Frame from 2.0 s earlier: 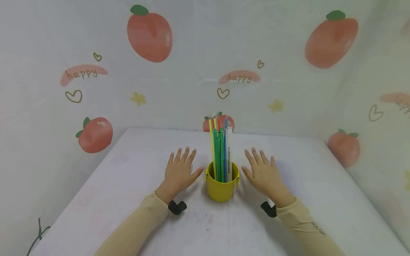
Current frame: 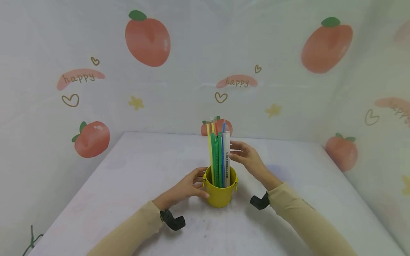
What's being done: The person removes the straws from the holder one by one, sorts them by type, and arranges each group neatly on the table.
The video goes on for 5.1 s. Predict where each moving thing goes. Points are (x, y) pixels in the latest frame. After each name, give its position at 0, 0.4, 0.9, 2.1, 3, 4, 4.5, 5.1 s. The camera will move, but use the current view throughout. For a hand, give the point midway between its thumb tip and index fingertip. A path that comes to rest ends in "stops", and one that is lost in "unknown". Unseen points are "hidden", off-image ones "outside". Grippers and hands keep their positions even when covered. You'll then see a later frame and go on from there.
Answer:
white paper-wrapped straw: (227, 161) (227, 161) (228, 161) (227, 161) (228, 161) (240, 147) (267, 133) (253, 159)
left hand: (208, 181) (209, 185) (210, 187) stops
right hand: (227, 149) (225, 153) (225, 154) (224, 157) (226, 160) (243, 138) (269, 127) (252, 152)

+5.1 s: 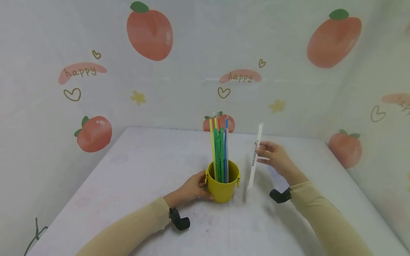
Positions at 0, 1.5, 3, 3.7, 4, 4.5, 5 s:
white paper-wrapped straw: (256, 156) (243, 178) stops
right hand: (255, 149) (241, 166) (242, 168) (243, 166) (245, 155) (243, 139) (229, 145)

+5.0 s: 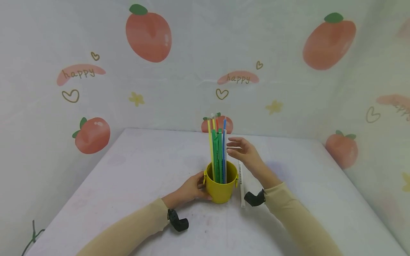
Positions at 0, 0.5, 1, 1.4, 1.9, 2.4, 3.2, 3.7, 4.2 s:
white paper-wrapped straw: (226, 158) (226, 158) (225, 158) (225, 158) (228, 158) (229, 158) (238, 153) (261, 130) (268, 131)
right hand: (227, 146) (223, 153) (222, 157) (223, 158) (225, 158) (227, 157) (241, 144) (260, 127) (267, 127)

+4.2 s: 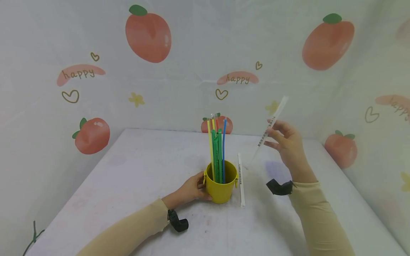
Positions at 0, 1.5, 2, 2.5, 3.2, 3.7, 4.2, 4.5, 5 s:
white paper-wrapped straw: (267, 132) (250, 166) (246, 174) (245, 177) stops
right hand: (267, 127) (250, 154) (245, 161) (245, 166) stops

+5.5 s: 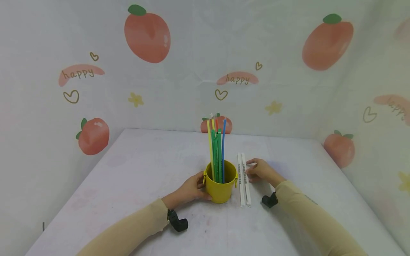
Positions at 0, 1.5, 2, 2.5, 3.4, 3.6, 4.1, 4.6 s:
right hand: (245, 169) (233, 139) (222, 146) (218, 150) (217, 153) stops

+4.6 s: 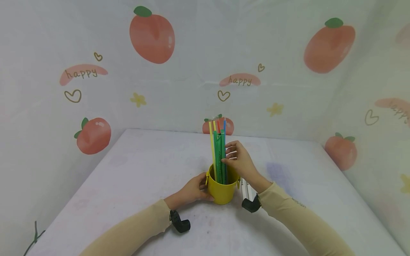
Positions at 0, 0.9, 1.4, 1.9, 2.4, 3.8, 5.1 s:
green wrapped straw: (224, 158) (228, 155) (238, 149) (249, 140) (262, 136) (254, 166) (253, 179)
right hand: (222, 154) (228, 152) (237, 143) (252, 127) (268, 121) (254, 149) (251, 165)

